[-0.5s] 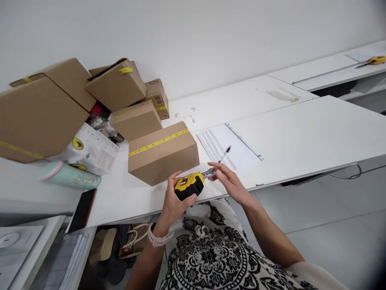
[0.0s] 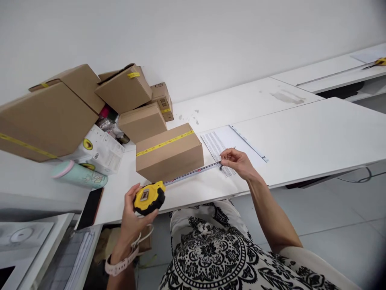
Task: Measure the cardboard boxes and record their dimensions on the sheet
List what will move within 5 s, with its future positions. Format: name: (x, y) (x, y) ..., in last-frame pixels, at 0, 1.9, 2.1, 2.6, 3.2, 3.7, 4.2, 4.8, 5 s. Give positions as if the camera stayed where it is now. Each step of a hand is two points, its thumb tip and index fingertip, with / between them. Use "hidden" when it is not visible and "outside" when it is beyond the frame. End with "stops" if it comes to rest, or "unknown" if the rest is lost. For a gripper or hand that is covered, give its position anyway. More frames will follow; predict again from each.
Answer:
yellow and black tape measure: (149, 198) (137, 156) (134, 151) (125, 152) (124, 155) (138, 189) (197, 203) (206, 214) (197, 214)
cardboard box with yellow tape stripe: (169, 154) (178, 152) (174, 152) stops
left hand: (157, 206)/(139, 184) (138, 150)/(140, 153) (133, 146)/(137, 147) (125, 145)/(126, 150) (124, 149)/(126, 152) (135, 189)/(144, 180) (189, 190)/(199, 195) (198, 200)/(201, 185) (187, 206)/(193, 187)
right hand: (218, 162)/(218, 158) (201, 137)/(194, 138) (200, 140)/(193, 138) (200, 135)/(194, 137) (199, 137)/(194, 137) (204, 109)/(200, 107) (184, 122)/(183, 124) (182, 129)/(186, 131) (189, 118)/(189, 123)

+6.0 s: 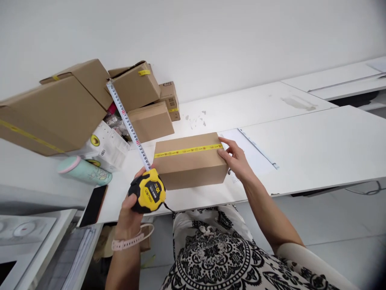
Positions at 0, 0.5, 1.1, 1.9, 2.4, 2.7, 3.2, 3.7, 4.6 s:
yellow and black tape measure: (148, 192) (200, 227) (230, 240) (205, 222) (151, 193) (137, 184) (153, 148) (161, 149) (157, 149)
cardboard box with yellow tape stripe: (190, 160) (184, 158) (184, 158) (184, 158) (182, 155) (178, 159) (180, 148) stops
black and clear pen: (235, 162) (235, 162) (235, 162) (235, 162) (235, 162) (235, 162) (235, 162) (236, 164) (286, 172)
left hand: (138, 192)/(147, 169) (189, 209)/(201, 197) (226, 228)/(227, 207) (212, 241)/(203, 193) (153, 193)/(146, 177) (145, 180)/(137, 166) (166, 153)/(158, 134) (178, 155)/(174, 138) (243, 195)/(251, 180)
right hand: (218, 148)/(217, 138) (203, 123)/(198, 123) (194, 129)/(196, 132) (224, 135)/(217, 124) (215, 170)/(214, 157) (206, 151)/(209, 144) (222, 141)/(220, 142) (237, 154)/(234, 152) (252, 167)/(254, 171)

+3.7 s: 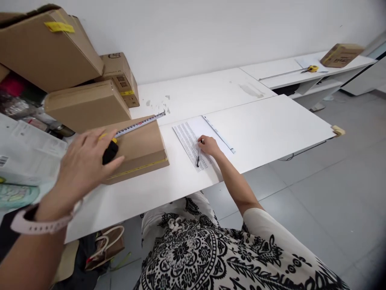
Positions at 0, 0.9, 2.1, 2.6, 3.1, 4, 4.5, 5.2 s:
yellow and black tape measure: (107, 148) (98, 150) stops
black and clear pen: (199, 155) (237, 156) (227, 153) stops
left hand: (127, 156)/(119, 135) (206, 184)/(213, 169) stops
right hand: (200, 144)/(198, 142) (213, 156)/(215, 160) (211, 160)/(218, 163) stops

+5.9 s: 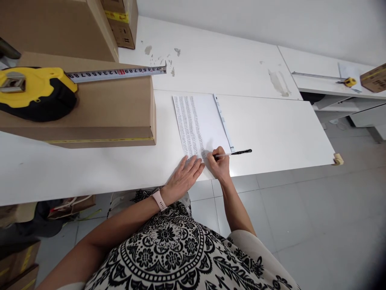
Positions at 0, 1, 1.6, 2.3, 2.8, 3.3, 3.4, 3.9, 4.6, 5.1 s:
yellow and black tape measure: (39, 94) (39, 94) (39, 94) (39, 94) (55, 92) outside outside outside outside outside
cardboard box with yellow tape stripe: (90, 104) (90, 104) (90, 104) (90, 104) (90, 104) (90, 104) (90, 104) (103, 150) stops
black and clear pen: (232, 154) (232, 153) (233, 153) (206, 155) (196, 146) stops
left hand: (193, 176)/(204, 164) (193, 176)/(205, 164) (192, 176)/(204, 164) (188, 188)/(194, 172) (70, 108)/(0, 52) outside outside outside outside/(27, 129) outside/(0, 131)
right hand: (209, 154)/(214, 158) (209, 154)/(215, 158) (210, 152)/(216, 157) (216, 149)/(218, 134) (216, 146)/(217, 136) (202, 147)/(203, 136) (171, 142)/(174, 124) (165, 164)/(164, 145) (142, 148)/(161, 108) (137, 147)/(128, 122)

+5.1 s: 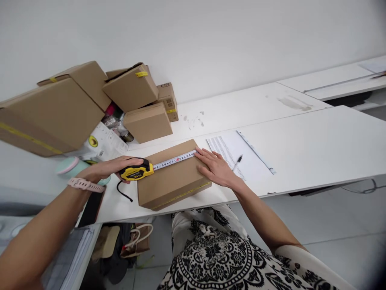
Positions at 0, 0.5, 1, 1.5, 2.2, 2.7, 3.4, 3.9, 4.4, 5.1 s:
yellow and black tape measure: (136, 169) (102, 197) (101, 198) (109, 219) (129, 215) (141, 235) (132, 249) (129, 264) (132, 267) (130, 198)
cardboard box with yellow tape stripe: (174, 175) (174, 175) (174, 175) (175, 176) (167, 172) (162, 172) (162, 172) (162, 172) (162, 172) (169, 170)
right hand: (198, 167)/(191, 154) (196, 168)/(189, 157) (195, 168)/(189, 157) (213, 178)/(207, 166) (196, 197)/(200, 189) (179, 191)/(175, 173) (182, 142)/(174, 138) (180, 147)/(171, 145) (179, 149)/(170, 148) (203, 180)/(205, 181)

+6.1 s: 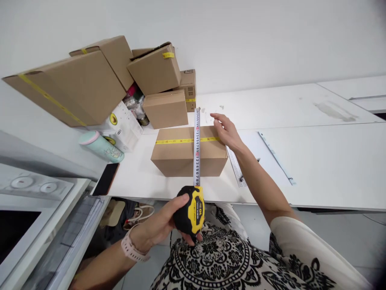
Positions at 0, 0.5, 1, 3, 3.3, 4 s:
yellow and black tape measure: (189, 210) (191, 227) (211, 252) hidden (148, 173) (167, 143)
cardboard box with yellow tape stripe: (189, 151) (189, 151) (189, 151) (189, 151) (188, 148) (193, 139)
left hand: (189, 193)/(204, 212) (192, 204)/(209, 233) (211, 228)/(224, 222) unknown
right hand: (213, 120)/(209, 115) (204, 120)/(197, 118) (203, 125)/(197, 125) (242, 166)/(238, 162) (219, 174)/(222, 157) (229, 145)/(225, 143)

